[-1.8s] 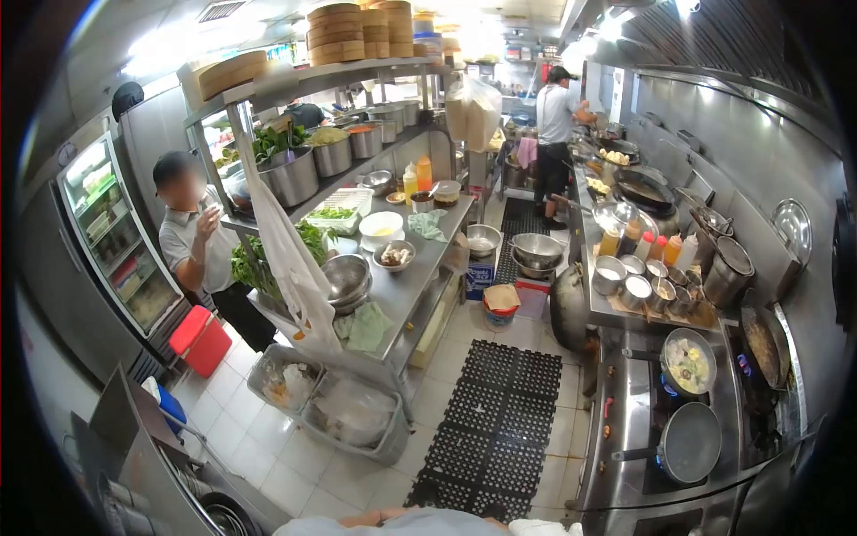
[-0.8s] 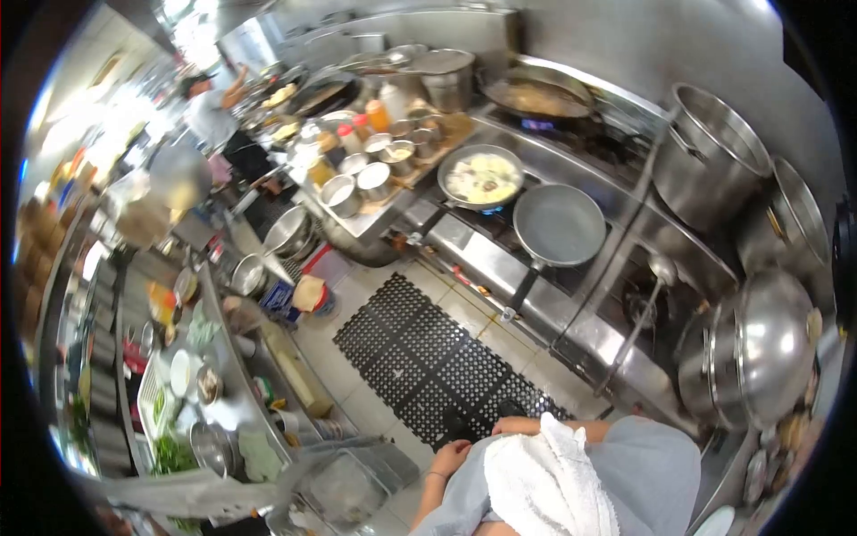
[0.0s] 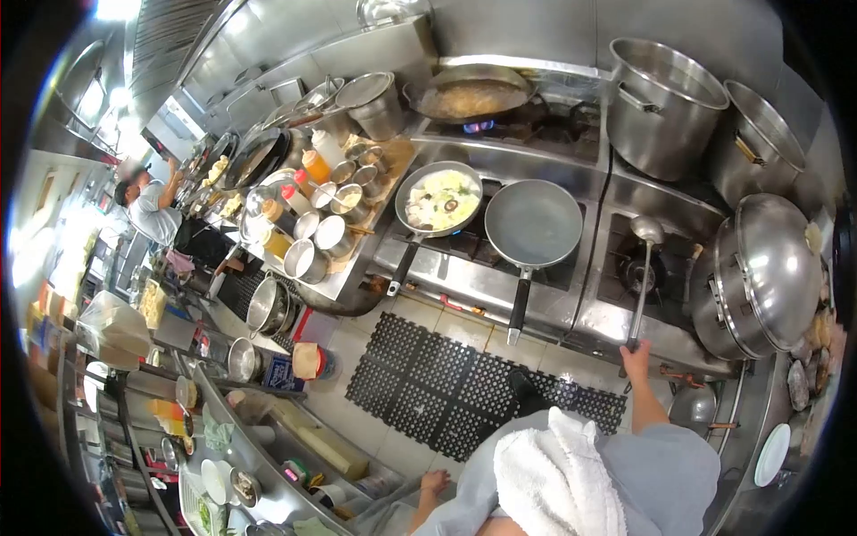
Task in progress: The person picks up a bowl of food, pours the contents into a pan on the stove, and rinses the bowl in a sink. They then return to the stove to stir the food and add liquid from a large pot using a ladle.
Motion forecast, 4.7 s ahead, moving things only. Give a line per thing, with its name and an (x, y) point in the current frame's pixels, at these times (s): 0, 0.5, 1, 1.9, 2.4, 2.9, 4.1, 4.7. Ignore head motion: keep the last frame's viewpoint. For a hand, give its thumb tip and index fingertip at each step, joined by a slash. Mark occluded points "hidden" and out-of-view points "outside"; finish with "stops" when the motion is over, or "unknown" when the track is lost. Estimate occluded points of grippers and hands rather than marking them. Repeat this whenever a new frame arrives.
long-handled steel ladle: (643, 285) (647, 272) (619, 219) (464, 254) (375, 387) (358, 397) hidden (382, 385)
left hand: (444, 469)/(449, 470) (444, 429)/(446, 431) (448, 402)/(451, 405) (450, 435)/(449, 440) (375, 471)/(392, 436) outside unknown
right hand: (624, 349)/(640, 341) (628, 348)/(631, 354) (609, 313)/(613, 321) (538, 345)/(553, 342) (460, 418)/(472, 409) (447, 430)/(458, 421) unknown

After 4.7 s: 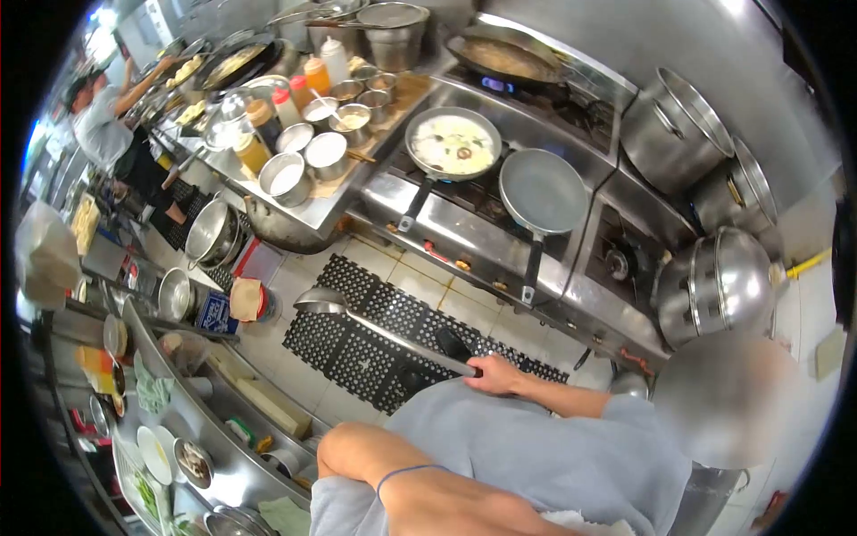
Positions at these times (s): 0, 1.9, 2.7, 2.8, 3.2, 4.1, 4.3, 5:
long-handled steel ladle: (388, 335) (409, 309) (469, 76) (519, 69) (553, 52) (559, 59) (565, 59) (575, 64)
small steel bowl: (194, 462) (194, 462) (194, 460) (200, 460) (262, 460) (308, 429) (321, 427) (336, 427)
left hand: outside (334, 416)/(337, 414) (206, 469)/(206, 462) (214, 472)/(215, 464) (275, 462)/(272, 459) (322, 439)/(321, 433) (332, 438)/(331, 431) (349, 440)/(348, 434)
right hand: (465, 380)/(471, 373) (443, 358)/(441, 345) (491, 177)/(499, 143) (523, 126)/(525, 114) (556, 79)/(559, 85) (565, 73)/(568, 77) (573, 71)/(575, 75) (586, 73)/(585, 79)

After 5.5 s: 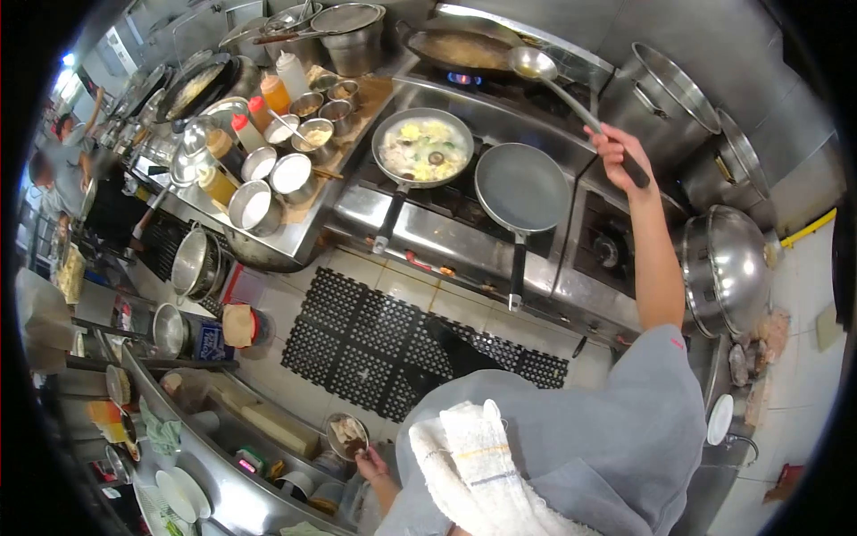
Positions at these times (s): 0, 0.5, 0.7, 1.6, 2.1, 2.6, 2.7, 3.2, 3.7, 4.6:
long-handled steel ladle: (578, 107) (613, 219) (616, 229) (613, 231) (596, 228) (590, 238) (587, 240) (584, 233) (583, 233) (586, 242)
small steel bowl: (347, 437) (355, 424) (361, 419) (398, 417) (402, 418) (402, 410) (399, 410) (396, 417) stops
left hand: (360, 450)/(362, 444) (359, 443)/(364, 438) (365, 437)/(367, 434) (404, 437)/(405, 433) (408, 439)/(407, 435) (404, 431)/(404, 427) (402, 431)/(402, 427) (402, 437)/(401, 433) stops
right hand: (605, 125)/(591, 129) (647, 251)/(627, 248) (648, 266)/(630, 259) (633, 266)/(623, 261) (607, 289)/(614, 261) (605, 299)/(611, 273) (604, 300)/(609, 275) (599, 293)/(603, 270) stops

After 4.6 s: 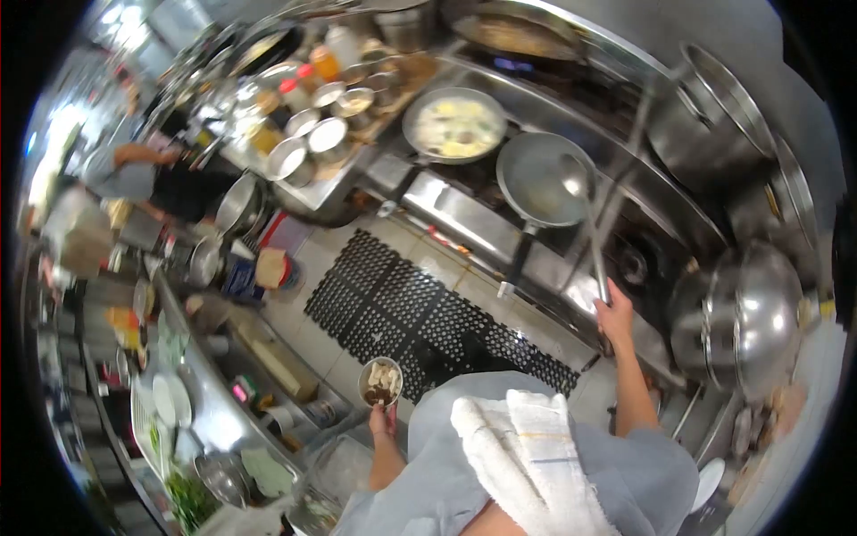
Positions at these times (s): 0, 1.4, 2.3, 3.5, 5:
long-handled steel ladle: (595, 244) (572, 254) (576, 255) (626, 225) (602, 221)
small steel bowl: (380, 382) (379, 360) (379, 357) (542, 152) (275, 393)
left hand: (380, 402)/(382, 400) (377, 382)/(379, 378) (379, 379)/(380, 375) (533, 154)/(531, 146) (293, 409)/(293, 406)
right hand: (598, 301)/(606, 277) (575, 307)/(578, 285) (571, 311)/(580, 287) (641, 292)/(645, 261) (589, 306)/(589, 295)

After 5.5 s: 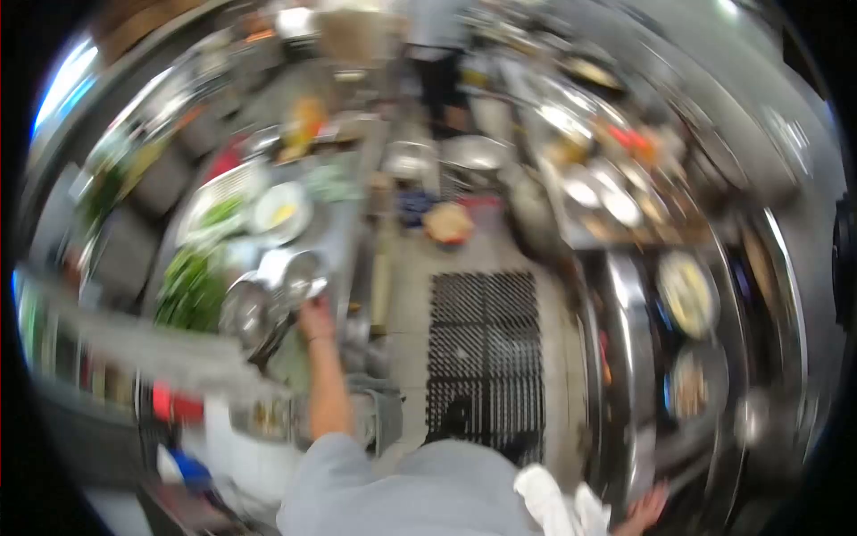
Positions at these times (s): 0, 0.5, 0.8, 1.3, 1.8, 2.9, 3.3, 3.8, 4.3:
long-handled steel ladle: (710, 456) (669, 483) (677, 445) (685, 432) (678, 442) (674, 454) (691, 431) (687, 456) (674, 473)
left hand: (306, 296)/(310, 290) (522, 431)/(520, 431) (600, 440)/(599, 437) (656, 429)/(648, 425) (656, 434)/(645, 433) (655, 435)/(647, 432) (644, 443)/(637, 438) stops
right hand: (662, 492)/(664, 481) (626, 511)/(640, 505) (646, 500)/(664, 489) (667, 474)/(685, 460) (649, 502)/(668, 487) (645, 514)/(666, 497) (666, 477)/(687, 462) (652, 519)/(675, 499) (652, 534)/(672, 513)

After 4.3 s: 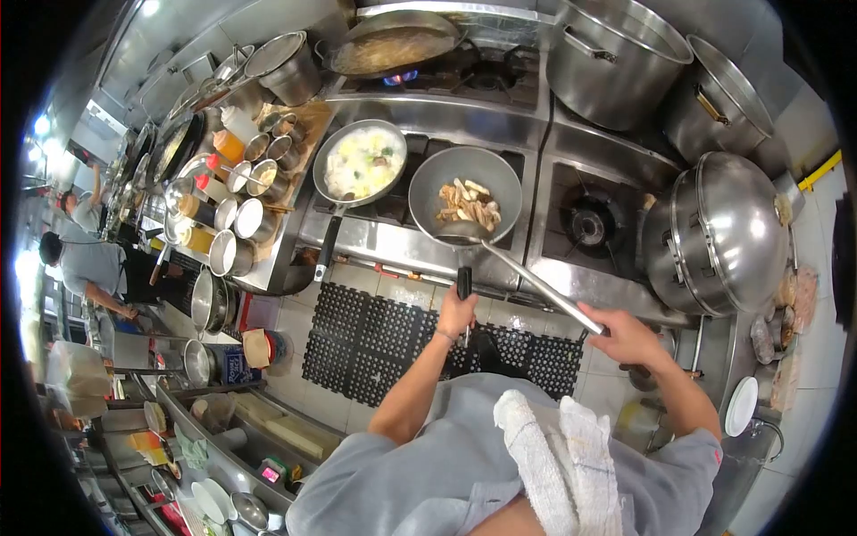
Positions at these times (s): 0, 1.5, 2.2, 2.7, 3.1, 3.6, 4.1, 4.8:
long-handled steel ladle: (530, 277) (595, 224) (589, 240) stops
small steel bowl: (250, 509) (250, 509) (261, 441) (689, 465) (733, 460) (718, 455) (749, 459) (745, 451)
left hand: (476, 291)/(471, 292) (311, 491)/(316, 487) (274, 452)/(276, 451) (627, 467)/(632, 454) (577, 426)/(573, 422) (550, 433)/(546, 434) (567, 422)/(561, 424) (581, 408)/(576, 408)
right hand: (590, 341)/(581, 302) (588, 271)/(589, 271) (522, 424)/(524, 418) (670, 473)/(670, 471) (718, 469)/(717, 471) (710, 466)/(711, 463) (737, 470)/(738, 471) (732, 462)/(732, 466)

